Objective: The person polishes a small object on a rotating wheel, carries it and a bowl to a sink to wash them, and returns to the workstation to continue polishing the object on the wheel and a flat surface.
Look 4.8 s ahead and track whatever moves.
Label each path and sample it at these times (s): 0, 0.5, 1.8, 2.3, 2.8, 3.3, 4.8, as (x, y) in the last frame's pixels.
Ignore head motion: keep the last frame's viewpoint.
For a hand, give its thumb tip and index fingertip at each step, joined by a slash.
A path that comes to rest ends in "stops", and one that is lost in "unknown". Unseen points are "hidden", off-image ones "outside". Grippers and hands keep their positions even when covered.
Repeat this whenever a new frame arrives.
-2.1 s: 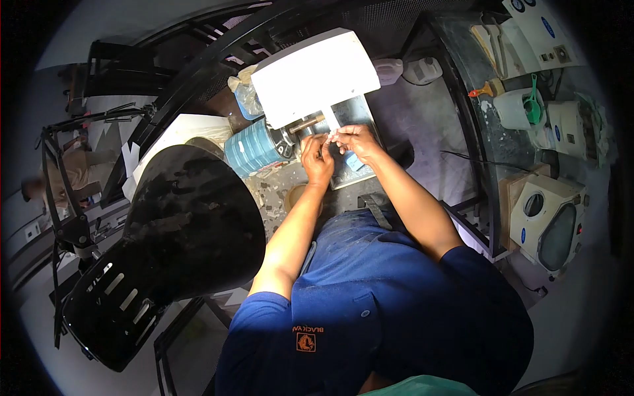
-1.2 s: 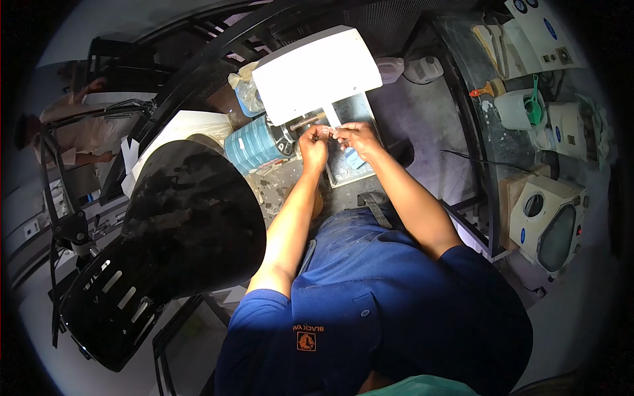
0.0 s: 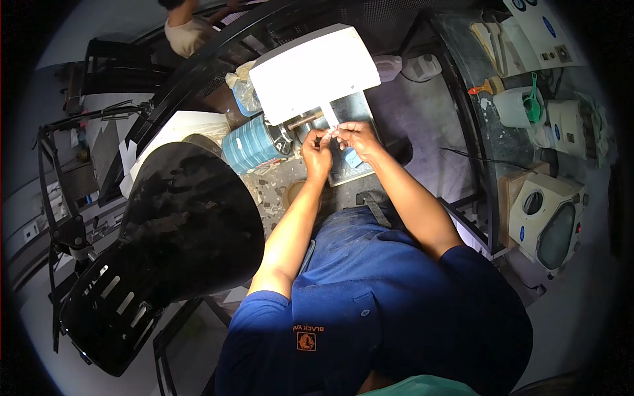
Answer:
small pink dental piece: (331, 133) (330, 132) (329, 131) (329, 131) (328, 130) (330, 130) (291, 217)
left hand: (328, 131)/(329, 131) (325, 133)/(325, 135) (323, 127)/(324, 126) (322, 129)/(324, 129) (324, 127)/(326, 126) (326, 126)/(327, 127) (277, 216)/(275, 211)
right hand: (337, 128)/(333, 128) (335, 128)/(331, 129) (335, 126)/(332, 128) (334, 128)/(331, 129) (333, 128)/(331, 128) (333, 127)/(332, 128) (291, 198)/(287, 201)

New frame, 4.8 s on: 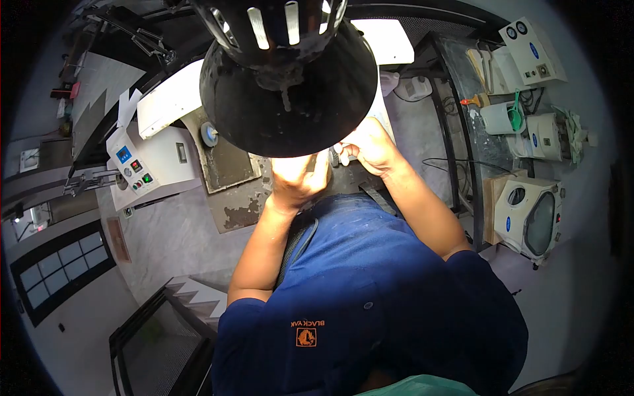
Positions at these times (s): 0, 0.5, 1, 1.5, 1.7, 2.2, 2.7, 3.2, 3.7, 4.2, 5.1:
small pink dental piece: (335, 148) (331, 151) (331, 150) (326, 152) (333, 149) (333, 144) (338, 147) (355, 132) (362, 108) stops
left hand: (320, 146)/(324, 134) (325, 155)/(324, 147) (324, 160)/(321, 156) (332, 163)/(331, 157) (338, 163)/(333, 151) (320, 151)/(316, 139) (330, 151)/(335, 145) (346, 134)/(349, 130) (358, 115)/(358, 106) (353, 111)/(355, 102) (353, 109)/(355, 102)
right hand: (339, 127)/(331, 133) (342, 133)/(332, 140) (343, 144)/(333, 147) (333, 155)/(330, 145) (342, 145)/(343, 142) (346, 149)/(348, 145) (349, 149)/(352, 146) (361, 130)/(359, 134) (360, 104)/(361, 109) (357, 101)/(358, 104) (361, 100)/(360, 103)

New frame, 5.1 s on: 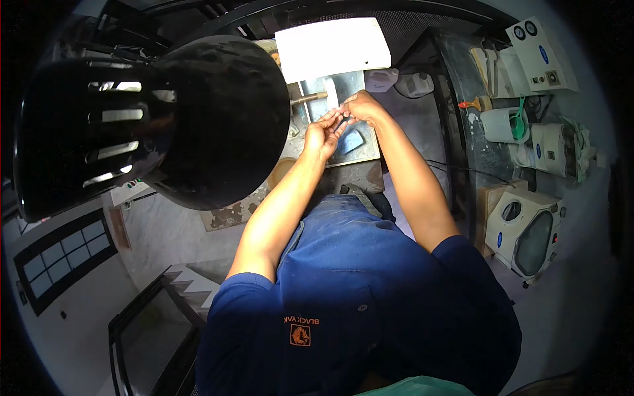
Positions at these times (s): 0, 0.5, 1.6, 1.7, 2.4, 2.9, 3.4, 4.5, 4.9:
small pink dental piece: (341, 109) (341, 107) (342, 108) (341, 107) (341, 108) (340, 109) (342, 109) (340, 126) (327, 143)
left hand: (332, 114)/(336, 106) (333, 115)/(336, 106) (332, 114)/(337, 106) (333, 115)/(337, 106) (333, 114)/(338, 106) (334, 113)/(339, 106) (334, 113)/(338, 106) (332, 133)/(335, 121) (318, 150)/(323, 144)
right hand: (342, 104)/(341, 107) (344, 101)/(342, 107) (345, 101)/(342, 105) (343, 104)/(343, 107) (341, 102)/(340, 106) (342, 103)/(341, 105) (342, 104)/(342, 106) (355, 129)/(354, 119) (341, 144)/(339, 137)

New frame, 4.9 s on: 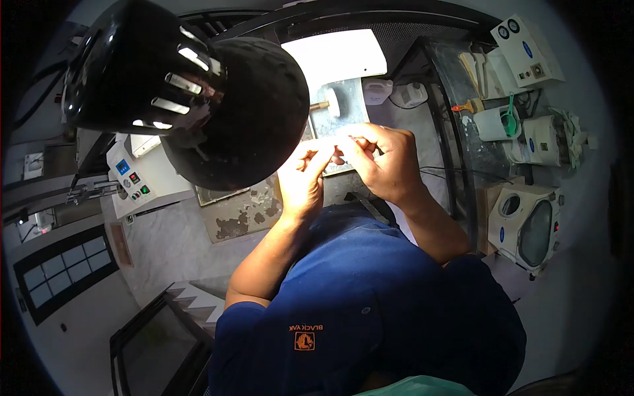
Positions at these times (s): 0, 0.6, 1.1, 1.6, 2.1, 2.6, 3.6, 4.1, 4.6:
small pink dental piece: (335, 140) (331, 139) (336, 133) (329, 125) (329, 121) stops
left hand: (327, 147)/(331, 141) (323, 145)/(327, 140) (331, 133)/(329, 132) (326, 119)/(327, 127) (326, 113)/(330, 121) stops
right hand: (348, 139)/(346, 134) (348, 137)/(347, 132) (340, 125)/(339, 121) (334, 122)/(333, 122) (334, 117)/(332, 119) (334, 117)/(333, 119) (340, 114)/(337, 117) stops

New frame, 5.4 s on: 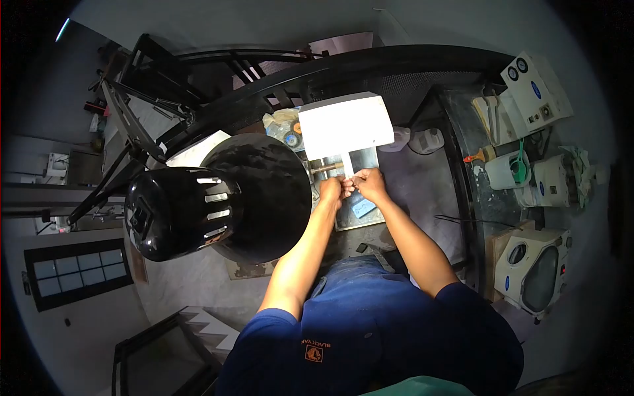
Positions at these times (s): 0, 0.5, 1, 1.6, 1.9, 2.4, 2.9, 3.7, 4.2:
small pink dental piece: (348, 179) (349, 180) (349, 180) (347, 181) (349, 180) (350, 179) (350, 179) (350, 179) (340, 192)
left hand: (340, 175)/(348, 176) (341, 176)/(349, 177) (340, 177)/(348, 177) (338, 176)/(345, 176) (339, 177)/(347, 176) (341, 174)/(348, 174) (340, 176)/(347, 178) (342, 173)/(348, 176) (334, 189)/(343, 193)
right hand: (355, 176)/(354, 178) (355, 173)/(355, 175) (354, 175)/(354, 177) (353, 175)/(353, 179) (354, 175)/(354, 177) (354, 173)/(355, 176) (353, 175)/(354, 177) (354, 174)/(355, 176) (349, 189)/(347, 191)

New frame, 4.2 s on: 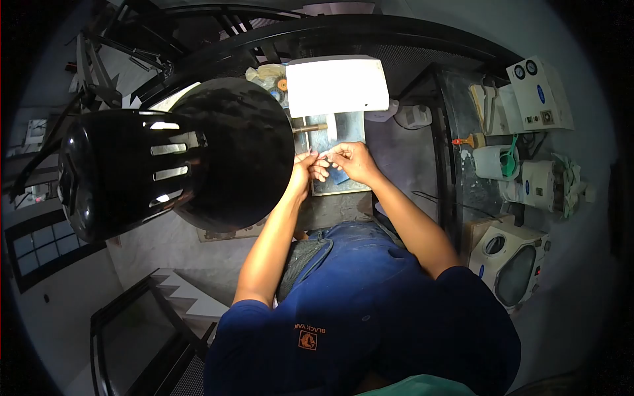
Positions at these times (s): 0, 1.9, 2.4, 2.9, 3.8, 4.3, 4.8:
small pink dental piece: (322, 155) (330, 145) (332, 144) (334, 148) (318, 159) (308, 174) (309, 176)
left hand: (316, 151)/(324, 156) (323, 140)/(315, 133) (324, 141)/(317, 133) (327, 147)/(327, 143) (306, 167)/(315, 167) (301, 181)/(299, 170) (304, 183)/(304, 174)
right hand: (332, 152)/(329, 154) (330, 140)/(329, 141) (331, 141)/(331, 142) (341, 145)/(340, 145) (317, 167)/(318, 158) (314, 176)/(317, 172) (320, 181)/(321, 173)

